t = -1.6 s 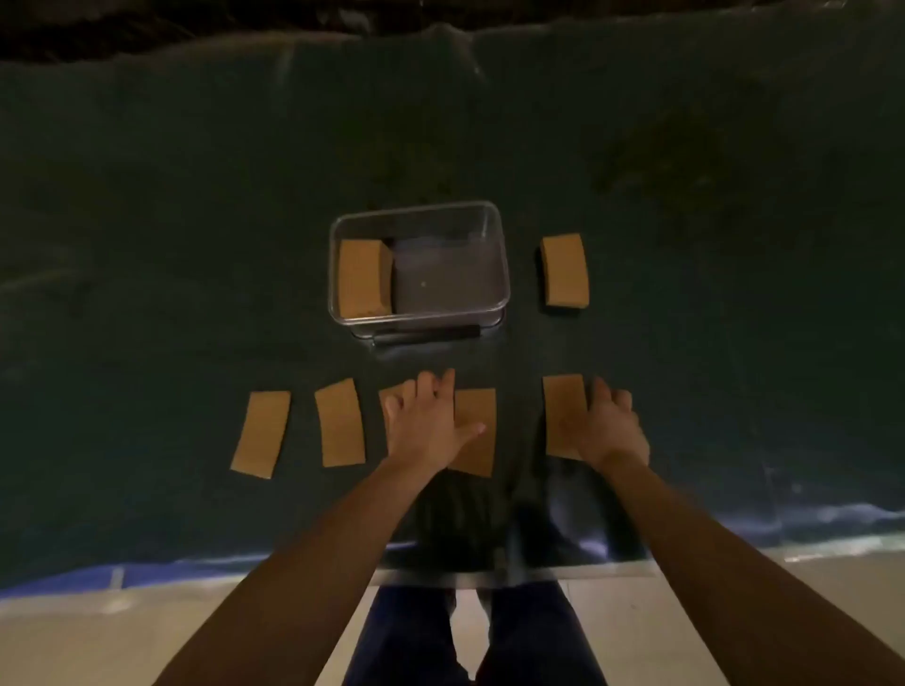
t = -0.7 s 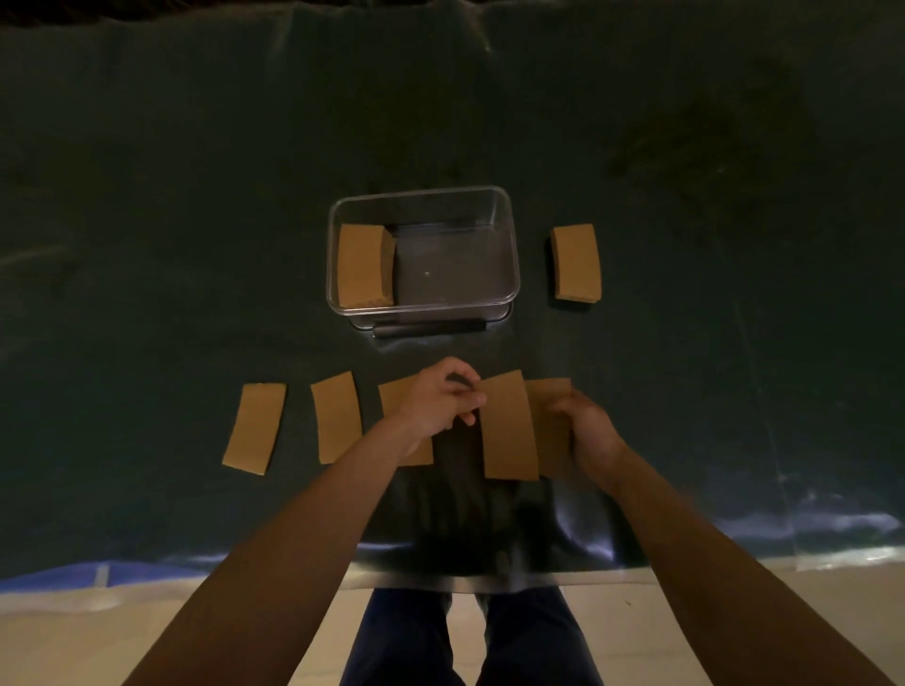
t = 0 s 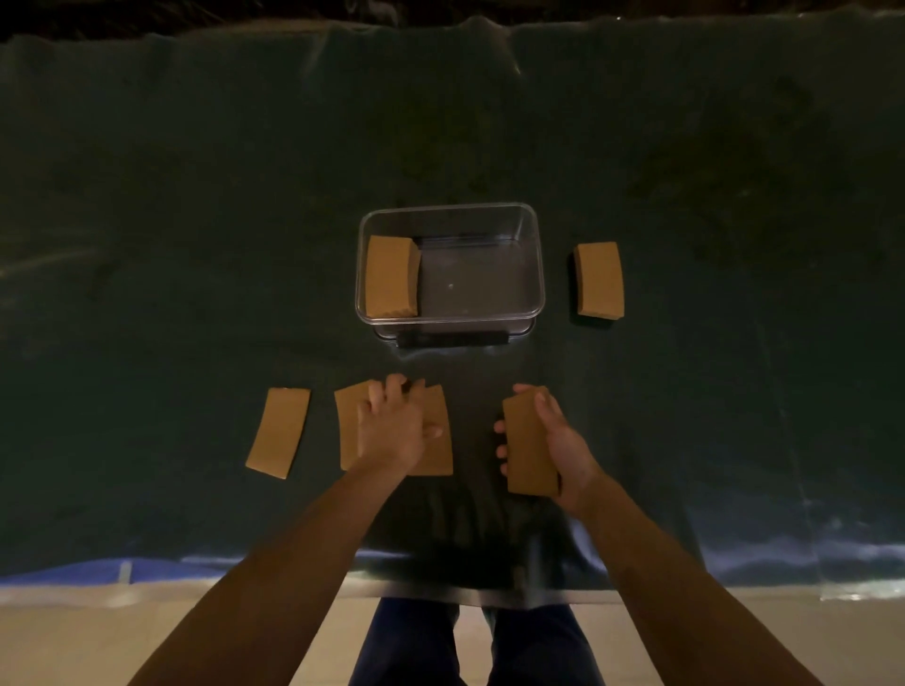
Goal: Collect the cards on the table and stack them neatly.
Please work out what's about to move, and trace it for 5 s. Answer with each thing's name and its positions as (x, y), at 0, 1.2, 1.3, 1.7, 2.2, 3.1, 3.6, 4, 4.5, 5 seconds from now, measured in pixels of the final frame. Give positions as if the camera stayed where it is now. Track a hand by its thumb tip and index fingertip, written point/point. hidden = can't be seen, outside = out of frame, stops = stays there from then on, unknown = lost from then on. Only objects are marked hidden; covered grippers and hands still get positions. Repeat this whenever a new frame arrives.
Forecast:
brown cardboard cards: (529, 444) (472, 451) (470, 452) (475, 459) (468, 476) (452, 452) (440, 460) (431, 462) (434, 466) (457, 471)
brown cardboard card: (356, 424) (464, 451) (464, 451) hidden hidden hidden hidden hidden hidden hidden
brown cardboard card: (279, 431) (279, 431) (279, 431) (279, 431) (279, 431) (279, 431) (305, 451) (423, 464) hidden hidden
left hand: (440, 425)/(420, 379) (448, 430)/(448, 408) (454, 432)/(453, 408) (485, 507)/(495, 392) (473, 545)/(501, 403) (323, 431)/(312, 358) (308, 397)/(319, 405) (409, 407)/(416, 412) (434, 538)/(468, 398) (449, 538)/(502, 412)
right hand: (536, 393)/(513, 393) (488, 395)/(443, 424) (491, 394)/(434, 423) (488, 393)/(453, 402) (481, 386)/(446, 392) (480, 382)/(419, 428) (464, 387)/(407, 433) (444, 388)/(390, 435) (455, 381)/(410, 413) (494, 374)/(427, 410)

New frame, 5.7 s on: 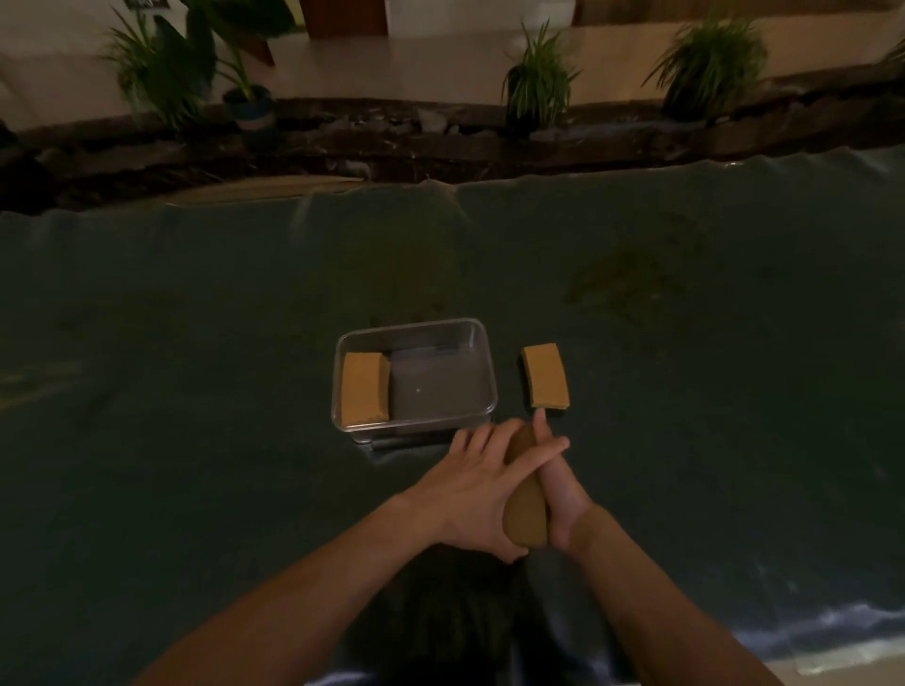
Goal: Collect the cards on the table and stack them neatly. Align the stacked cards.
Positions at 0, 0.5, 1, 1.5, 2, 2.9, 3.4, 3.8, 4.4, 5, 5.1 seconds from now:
brown cardboard cards: (525, 491) (580, 411) (564, 389) hidden hidden hidden hidden hidden hidden hidden hidden
thick stack of brown cards: (546, 376) (546, 376) (546, 376) (545, 381) (543, 384) (551, 399) (523, 441) (399, 528) (363, 538) stops
left hand: (529, 545)/(567, 429) (590, 456)/(610, 351) (543, 382)/(544, 380) (531, 363)/(522, 364) (529, 369)/(519, 367) (540, 400)/(517, 380) (522, 422)/(516, 421) (383, 511)/(379, 519) (339, 527)/(341, 523) (241, 531)/(253, 506) (208, 542)/(210, 514)
right hand: (538, 405)/(485, 435) (583, 401)/(576, 400) (574, 382)/(570, 381) (562, 368)/(565, 362) (562, 373)/(562, 369) (554, 393)/(561, 383) (538, 475)/(524, 435) (395, 566)/(391, 510) (363, 571)/(359, 521) (362, 562)/(368, 519) (361, 563)/(368, 519)

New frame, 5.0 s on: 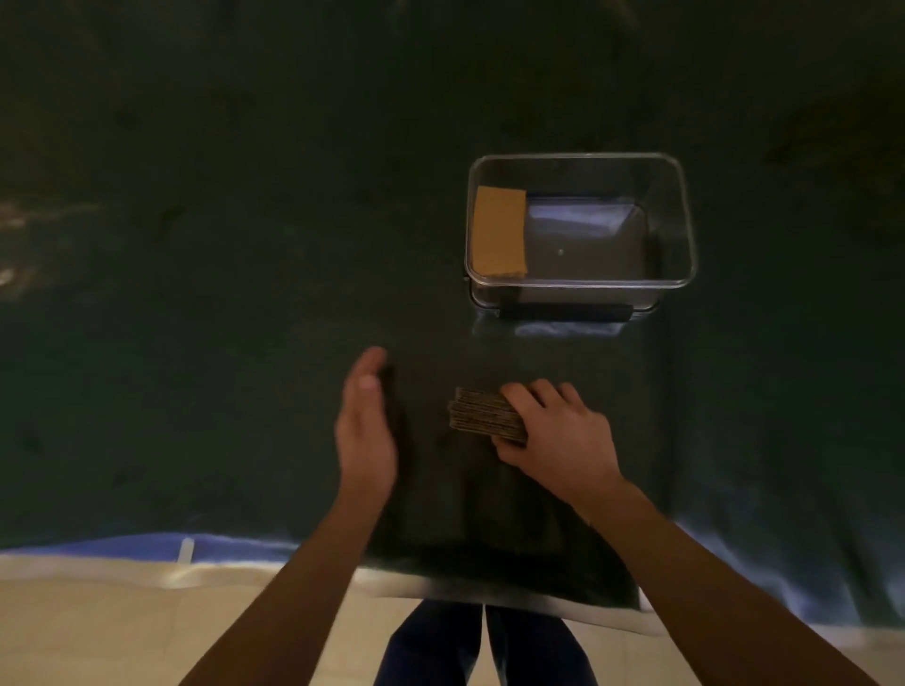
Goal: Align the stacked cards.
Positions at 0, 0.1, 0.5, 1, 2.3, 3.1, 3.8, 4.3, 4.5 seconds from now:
left hand: (363, 381)/(369, 355) (324, 387)/(320, 357) (445, 405)/(429, 368) (444, 389)/(443, 363) (481, 448)/(485, 394) (477, 450)/(479, 396) (477, 446)/(476, 396) (474, 442)/(476, 390) (471, 447)/(475, 399)
right hand: (495, 439)/(504, 392) (495, 439)/(503, 393) (495, 446)/(505, 394) (496, 440)/(507, 388) (596, 456)/(674, 388) (522, 472)/(543, 389) (513, 447)/(522, 400) (515, 447)/(521, 393) (511, 452)/(519, 400)

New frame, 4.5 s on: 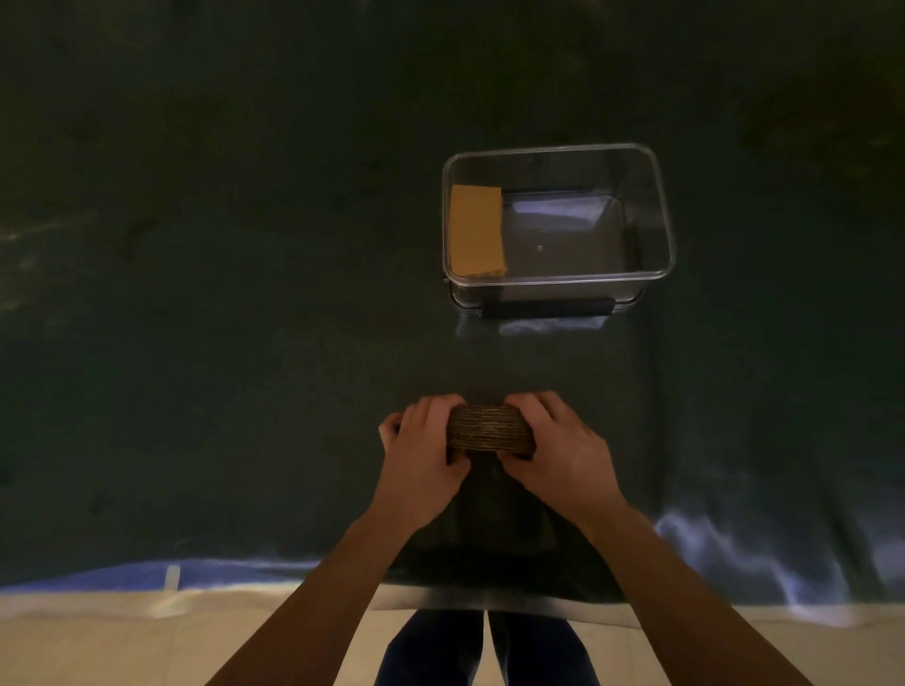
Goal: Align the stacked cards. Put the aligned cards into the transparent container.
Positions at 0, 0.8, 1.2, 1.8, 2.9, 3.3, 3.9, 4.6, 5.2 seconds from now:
thick stack of brown cards: (491, 429) (486, 341) (512, 256) (687, 33) outside outside outside outside outside
left hand: (460, 452)/(461, 403) (468, 314)/(456, 280) (522, 190)/(529, 135) outside outside outside outside outside outside
right hand: (500, 455)/(505, 402) (449, 377)/(464, 357) (545, 172)/(538, 172) outside outside outside outside outside (589, 41)/outside

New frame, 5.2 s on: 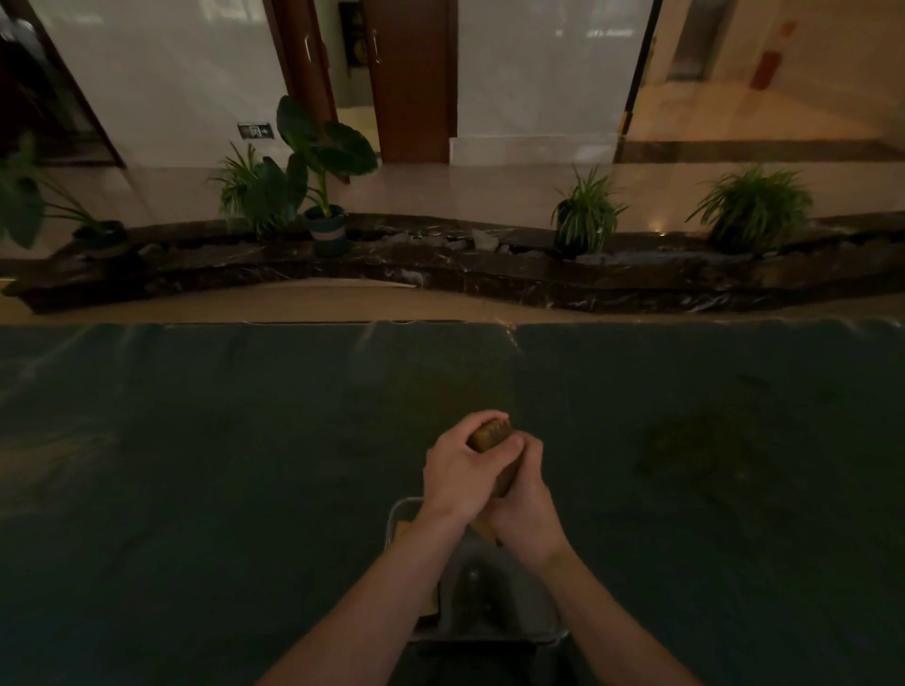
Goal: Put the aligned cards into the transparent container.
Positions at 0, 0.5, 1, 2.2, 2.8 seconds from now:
thick stack of brown cards: (496, 467) (506, 483) (495, 469) (507, 564) (533, 568)
left hand: (517, 434)/(508, 410) (530, 444)/(527, 422) (505, 427)/(495, 417) (508, 555)/(482, 536) (523, 558)/(523, 557)
right hand: (461, 501)/(494, 438) (477, 532)/(483, 440) (472, 490)/(492, 463) (558, 544)/(552, 540) (561, 539)/(555, 536)

